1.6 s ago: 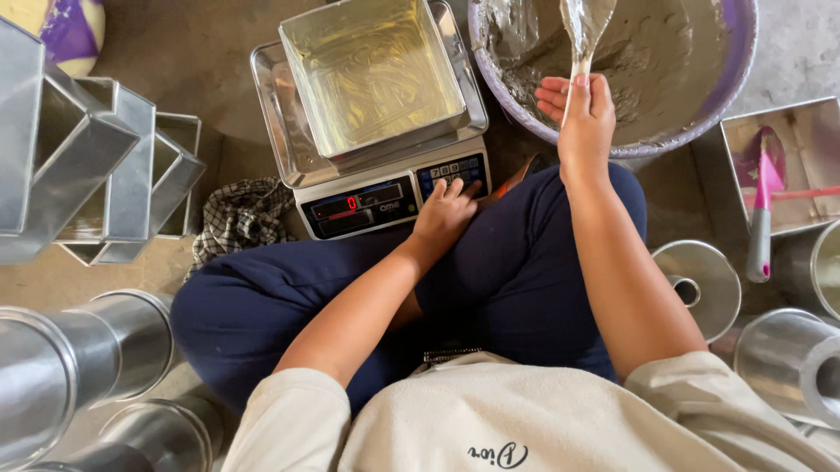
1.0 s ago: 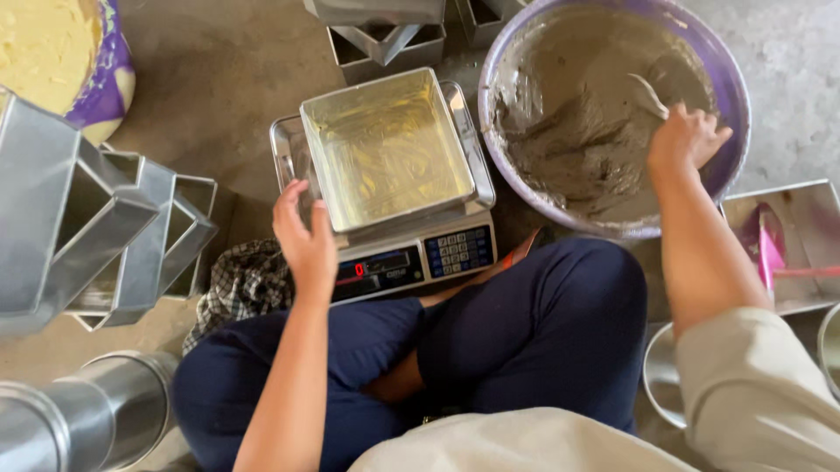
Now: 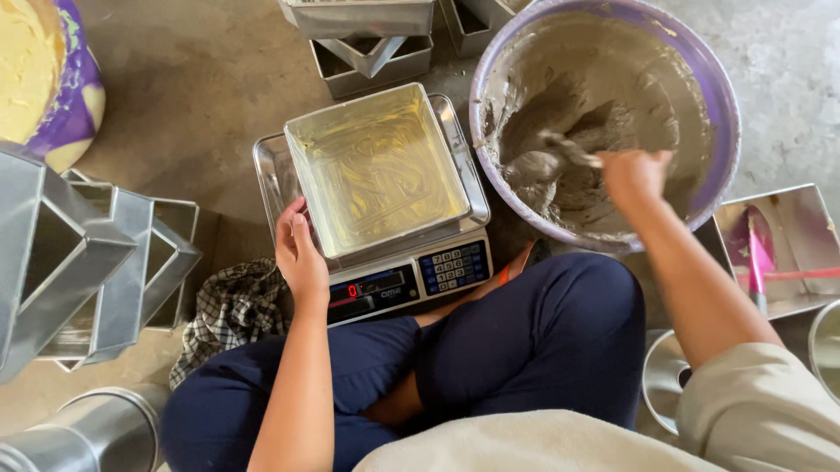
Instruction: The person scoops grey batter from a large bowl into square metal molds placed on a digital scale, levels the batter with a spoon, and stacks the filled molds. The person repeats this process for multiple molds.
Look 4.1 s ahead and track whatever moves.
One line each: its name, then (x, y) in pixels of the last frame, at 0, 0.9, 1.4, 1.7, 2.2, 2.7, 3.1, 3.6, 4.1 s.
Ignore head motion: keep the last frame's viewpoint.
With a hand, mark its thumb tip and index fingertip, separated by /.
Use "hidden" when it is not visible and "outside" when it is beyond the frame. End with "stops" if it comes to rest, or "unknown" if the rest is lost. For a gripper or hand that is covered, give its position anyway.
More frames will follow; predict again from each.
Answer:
batter-coated white spoon: (574, 152) (567, 131) (394, 181) (500, 114) (594, 204) (565, 97) (422, 179) (316, 200) (107, 373)
left hand: (299, 216)/(305, 200) (290, 218)/(300, 202) (291, 223)/(301, 206) (293, 222)/(305, 204) (283, 228)/(295, 211) (284, 227)/(296, 211) (281, 232)/(292, 213) (172, 339)/(174, 306) outside/(67, 443)
right hand: (611, 163)/(600, 160) (581, 162)/(576, 157) (462, 199)/(440, 180) (535, 158)/(528, 144) (623, 208)/(617, 207) (576, 145)/(570, 131) (473, 201)/(463, 185) (352, 233)/(346, 246) (165, 382)/(177, 397)

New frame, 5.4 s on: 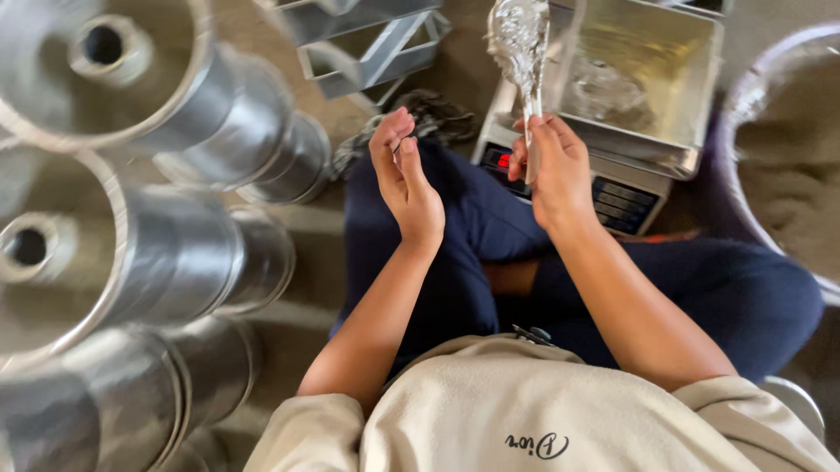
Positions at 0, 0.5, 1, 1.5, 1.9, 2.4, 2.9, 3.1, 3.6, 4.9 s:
batter-coated white spoon: (526, 72) (753, 148) (822, 203) (750, 148) (765, 202) (712, 225) (812, 145) (809, 71) (688, 63) (822, 151)
left hand: (408, 142)/(400, 118) (553, 131)/(552, 113) (543, 110)/(547, 96) (530, 104)/(535, 89) (532, 104)/(536, 92) (534, 106)/(539, 94) (535, 107)/(542, 94) (540, 109)/(542, 87) stops
right hand: (538, 119)/(520, 130) (752, 196)/(743, 190) (826, 227)/(829, 203) (801, 179)/(767, 158) (805, 243)/(801, 235) (738, 245)/(732, 243) (794, 187)/(796, 169) (776, 137)/(790, 108) (689, 127)/(688, 112) (804, 194)/(801, 177)

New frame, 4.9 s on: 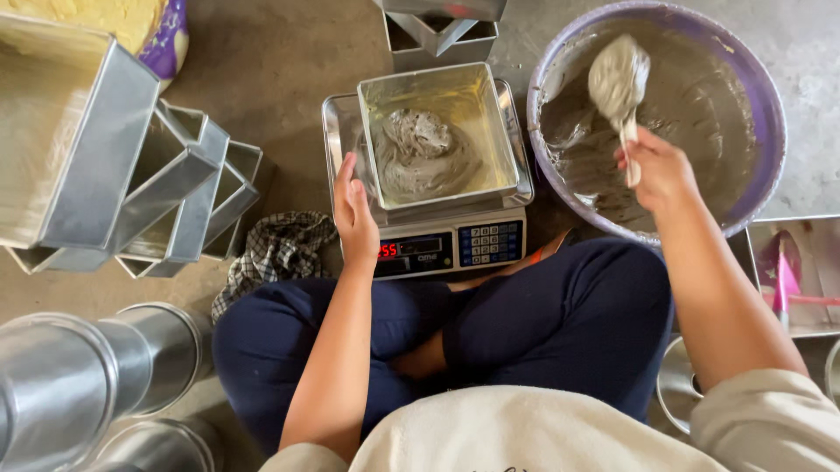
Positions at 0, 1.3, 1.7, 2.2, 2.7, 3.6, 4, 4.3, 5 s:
batter-coated white spoon: (623, 102) (197, 250) (117, 325) (112, 336) (152, 287) (499, 127) (538, 119) (605, 143) (557, 142)
left hand: (358, 184)/(352, 159) (124, 393)/(116, 347) (48, 470)/(43, 425) outside/(35, 433) (59, 444)/(51, 395) (296, 219)/(299, 189) (314, 190)/(320, 164) (322, 187)/(330, 163) (318, 187)/(329, 166)
right hand: (628, 143)/(620, 128) (241, 276)/(232, 283) (166, 346)/(164, 350) (157, 355)/(156, 358) (195, 314)/(191, 315) (509, 174)/(499, 168) (565, 150)/(562, 139) (636, 168)/(627, 150) (577, 171)/(565, 163)

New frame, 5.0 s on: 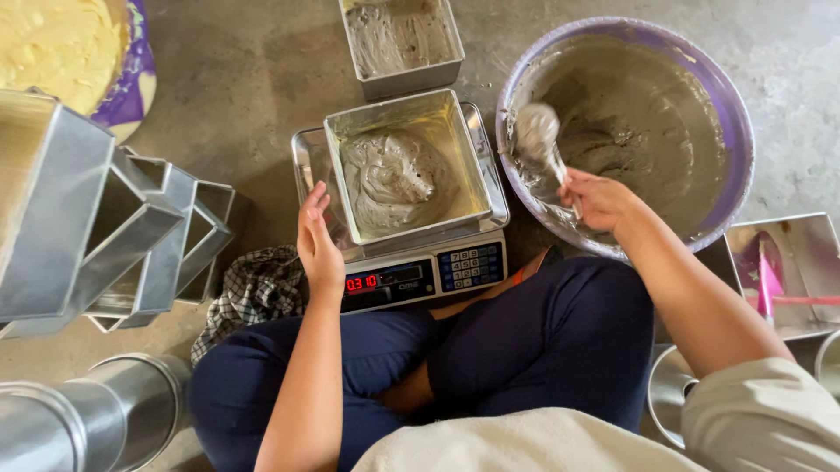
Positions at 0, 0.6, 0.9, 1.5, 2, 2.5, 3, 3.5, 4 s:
batter-coated white spoon: (546, 149) (425, 152) (514, 75) (598, 207) (559, 191) (487, 116) (492, 80) (622, 197) (589, 209)
right hand: (568, 178)/(555, 169) (458, 181)/(456, 161) (535, 132)/(533, 114) (629, 208)/(620, 207) (578, 197)/(571, 196) (506, 175)/(501, 146) (517, 141)/(509, 126) (637, 219)/(632, 212) (608, 217)/(606, 208)

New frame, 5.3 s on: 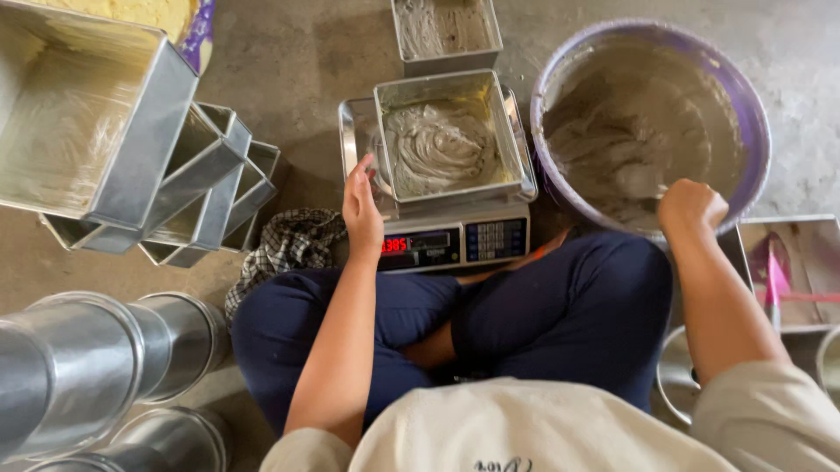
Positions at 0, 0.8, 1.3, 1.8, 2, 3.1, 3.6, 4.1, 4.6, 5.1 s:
batter-coated white spoon: (648, 185) (459, 137) (455, 160) (502, 166) (500, 149) (463, 165) (473, 113) (435, 132) (426, 128) (440, 169)
left hand: (359, 178)/(368, 159) (360, 177)/(369, 159) (365, 178)/(375, 161) (364, 177)/(374, 161) (363, 177)/(375, 161) (367, 177)/(378, 161) (366, 177)/(377, 162) (370, 178)/(380, 162) (372, 178)/(383, 163) (376, 178)/(386, 163)
right hand: (654, 183)/(658, 189) (489, 151)/(487, 144) (476, 173)/(468, 159) (524, 169)/(518, 159) (528, 152)/(527, 146) (499, 167)/(491, 155) (494, 124)/(493, 119) (462, 139)/(451, 125) (453, 132)/(448, 121) (460, 171)/(450, 161)

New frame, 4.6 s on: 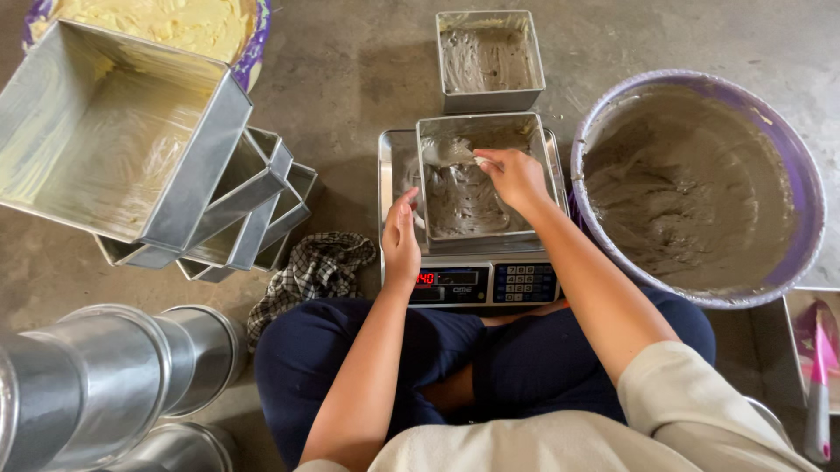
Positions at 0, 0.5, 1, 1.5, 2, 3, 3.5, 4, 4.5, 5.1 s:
batter-coated white spoon: (459, 159) (472, 201) (474, 172) (507, 199) (529, 205) (515, 155) (548, 214) (533, 185) (537, 141) outside
square metal mold: (484, 178) (484, 178) (484, 178) (484, 178) (484, 178) (484, 178) (484, 178) (484, 178) (483, 181) (493, 28)
left hand: (405, 207)/(416, 191) (409, 208)/(419, 192) (408, 209)/(417, 193) (409, 208)/(418, 193) (407, 208)/(417, 193) (411, 210)/(420, 196) (418, 210)/(423, 195) (421, 203)/(409, 191) (423, 197)/(412, 195) (468, 72)/(455, 77)
right hand: (487, 165)/(482, 154) (492, 205)/(483, 194) (503, 180)/(494, 168) (533, 200)/(525, 188) (552, 203)/(544, 195) (535, 166)/(537, 160) (569, 217)/(571, 214) (568, 206)/(567, 193) (560, 174)/(548, 185) outside/(570, 9)

